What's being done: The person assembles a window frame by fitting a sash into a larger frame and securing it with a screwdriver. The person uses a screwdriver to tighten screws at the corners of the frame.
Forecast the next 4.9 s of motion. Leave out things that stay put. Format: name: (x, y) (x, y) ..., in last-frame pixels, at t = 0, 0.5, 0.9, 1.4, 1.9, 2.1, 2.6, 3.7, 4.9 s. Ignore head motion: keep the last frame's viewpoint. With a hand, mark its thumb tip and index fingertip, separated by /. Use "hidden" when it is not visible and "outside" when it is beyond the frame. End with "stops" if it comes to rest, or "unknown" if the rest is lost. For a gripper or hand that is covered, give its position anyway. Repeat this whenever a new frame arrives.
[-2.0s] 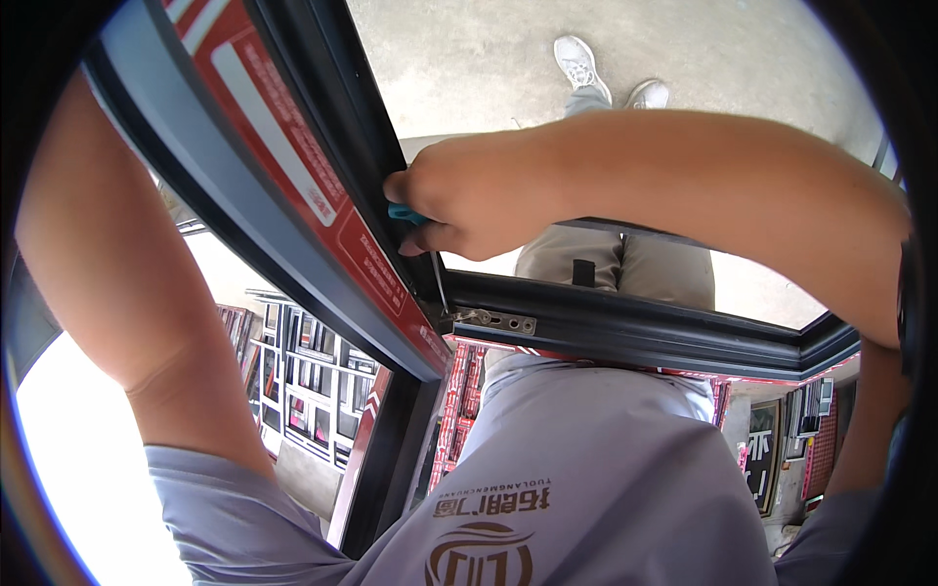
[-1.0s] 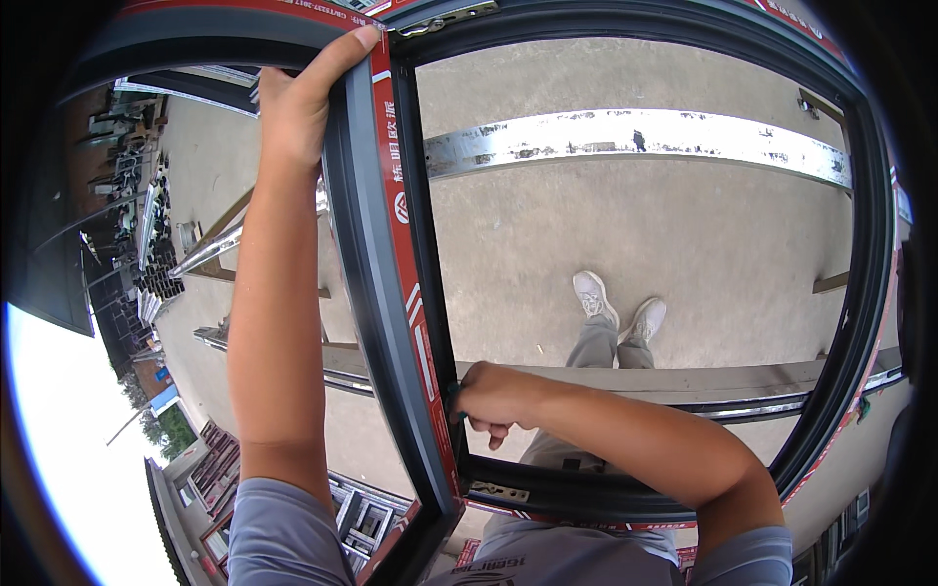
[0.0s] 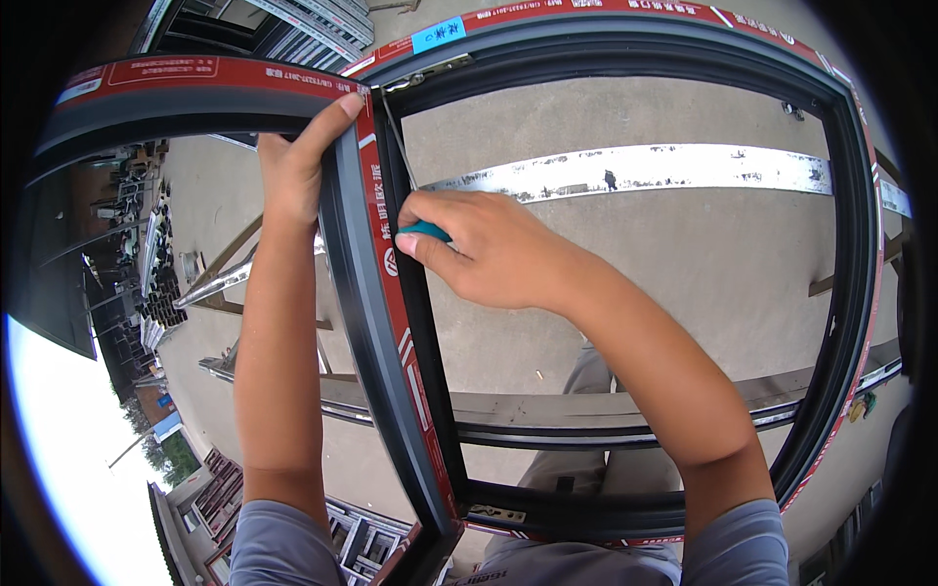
teal-handled screwdriver: (413, 205) (410, 209) (405, 190) (407, 197) (407, 215) (403, 219) (401, 218) (394, 197) (399, 190)
red-taped window sash with handle: (234, 308) (247, 303) (225, 309) (198, 313) (176, 322) (173, 327) (174, 322) (219, 374) (216, 372)
left hand: (353, 100)/(339, 98) (355, 100)/(345, 98) (358, 102)/(344, 99) (365, 106)/(330, 86) (360, 113)/(312, 88) (360, 118)/(310, 91) (349, 118)/(306, 91) (330, 90)/(335, 99) (337, 88)/(330, 92)
right hand: (407, 245)/(420, 232) (404, 245)/(416, 232) (417, 257)/(410, 233) (416, 258)/(416, 241) (403, 258)/(402, 242) (404, 262)/(400, 244) (402, 265)/(403, 241) (386, 234)/(389, 210) (388, 225)/(391, 212)

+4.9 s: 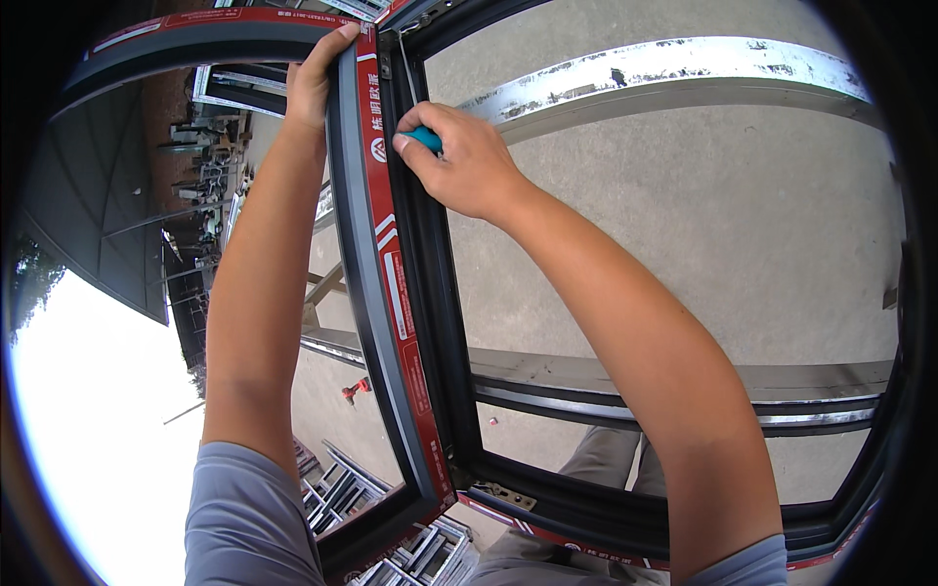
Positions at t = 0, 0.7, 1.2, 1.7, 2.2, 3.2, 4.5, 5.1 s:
teal-handled screwdriver: (413, 114) (407, 112) (413, 121) (431, 122) (433, 122) (421, 125) (421, 128) (418, 137)
red-taped window sash with handle: (234, 278) (231, 273) (234, 256) (248, 246) (235, 243) (203, 256) (199, 245) (195, 243)
left hand: (353, 34)/(360, 46) (357, 33)/(359, 42) (365, 36)/(361, 40) (378, 38)/(371, 46) (375, 40)/(369, 47) (362, 40)/(363, 48) stops
right hand: (401, 144)/(409, 137) (395, 154)/(416, 129) (407, 163)/(421, 167) (440, 170)/(456, 162) (439, 167)/(451, 161) (406, 162)/(443, 166) (434, 118)/(434, 126) (420, 176)/(428, 154)

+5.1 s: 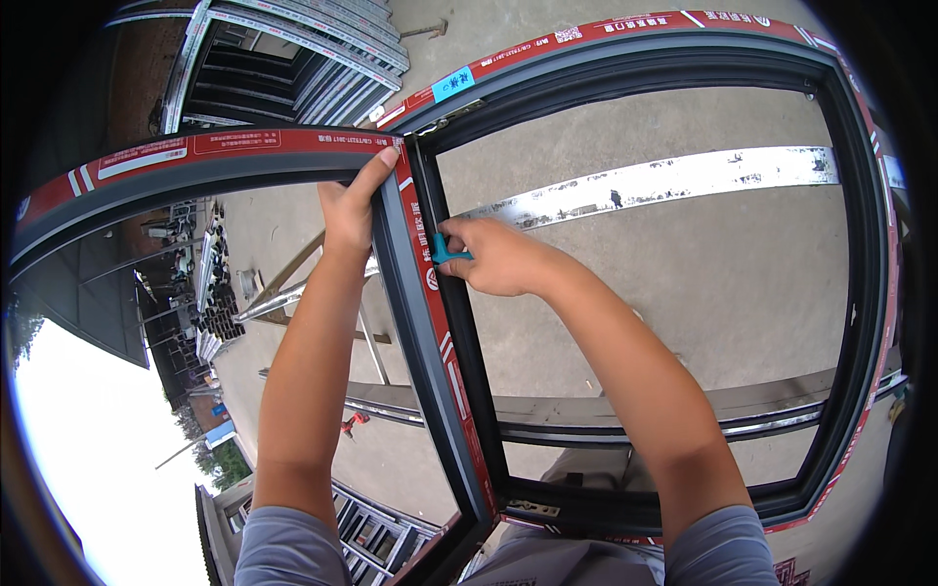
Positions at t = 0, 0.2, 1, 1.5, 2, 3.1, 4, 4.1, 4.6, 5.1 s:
teal-handled screwdriver: (437, 231) (435, 230) (430, 209) (429, 226) (429, 226) (491, 291) (796, 546) (817, 546) (820, 547) hidden
red-taped window sash with handle: (249, 352) (249, 353) (242, 347) (244, 352) (244, 354) (269, 345) (208, 495) (208, 495) (208, 495) (247, 460)
red-taped outer window frame: (645, 286) (645, 286) (645, 286) (645, 286) (645, 286) (645, 286) (698, 399) (698, 405) (694, 366) (701, 329)
left hand: (390, 150)/(373, 136) (389, 151)/(363, 132) (381, 148)/(372, 140) (384, 149)/(368, 138) (385, 149)/(370, 138) (411, 152)/(390, 137) (684, 382)/(736, 318) (711, 499)/(786, 484) outside outside
right hand: (444, 271)/(445, 244) (445, 271)/(447, 242) (445, 265)/(448, 250) (431, 265)/(428, 254) (426, 261)/(438, 253) (494, 319)/(489, 322) (779, 555)/(788, 535) (799, 557)/(808, 537) (798, 563)/(809, 542) unknown

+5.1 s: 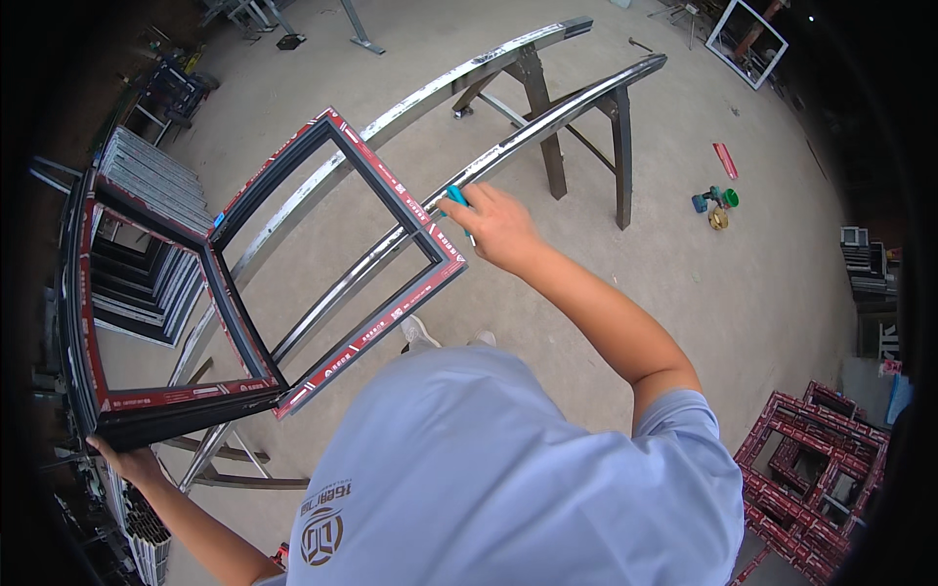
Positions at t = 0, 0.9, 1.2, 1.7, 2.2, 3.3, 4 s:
teal-handled screwdriver: (456, 196) (612, 376) (605, 358) (610, 325) (602, 277) (626, 227) (460, 118)
red-taped window sash with handle: (161, 315) (318, 250) (322, 249) (331, 262) (326, 265) stops
left hand: (91, 435)/(99, 403) (434, 256)/(399, 246) (404, 218)/(364, 211) (395, 192)/(390, 195) (391, 193)/(381, 206) (411, 189)/(361, 210) (414, 197)/(360, 207)
right hand: (476, 223)/(446, 204) (608, 375)/(608, 368) (603, 358)/(604, 352) (611, 323)/(614, 320) (605, 274)/(604, 271) (621, 224)/(617, 224) (468, 118)/(468, 123)

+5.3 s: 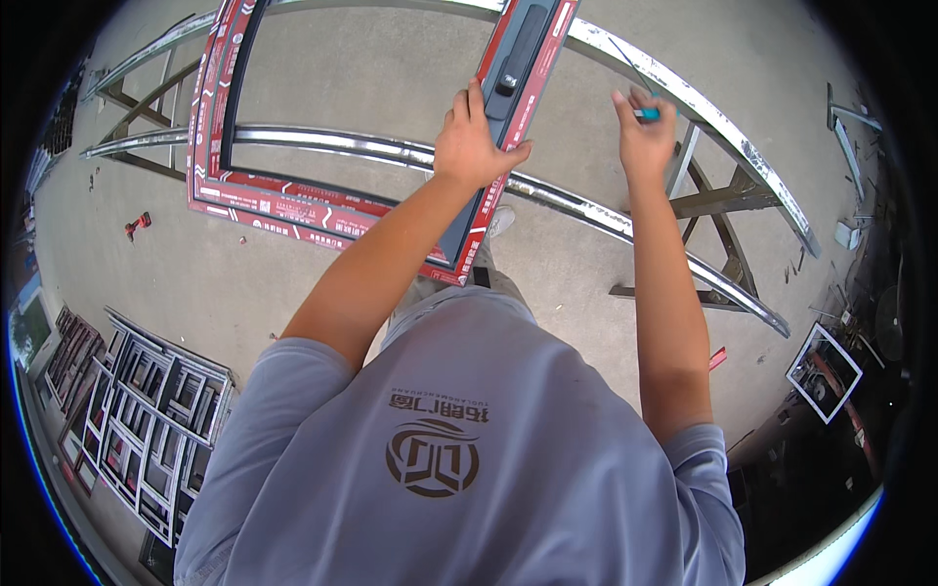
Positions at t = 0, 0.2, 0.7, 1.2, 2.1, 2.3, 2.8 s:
teal-handled screwdriver: (642, 100) (649, 268) (628, 329) (647, 323) (630, 328) (620, 326) (635, 315)
red-taped window sash with handle: (366, 91) (361, 92) (354, 97) (341, 84) (349, 75) (339, 80) (336, 71)
red-taped outer window frame: (371, 98) (371, 98) (358, 107) (337, 100) (350, 88) (338, 94) (329, 88)
left hand: (525, 149)/(469, 81) (530, 150)/(472, 79) (423, 262)/(429, 200) (458, 233)/(461, 178) stops
right hand: (614, 99)/(639, 108) (636, 254)/(649, 264) (620, 326)/(625, 335) (643, 320)/(645, 328) (621, 322)/(623, 333) (614, 324)/(616, 334) (632, 307)/(631, 313)

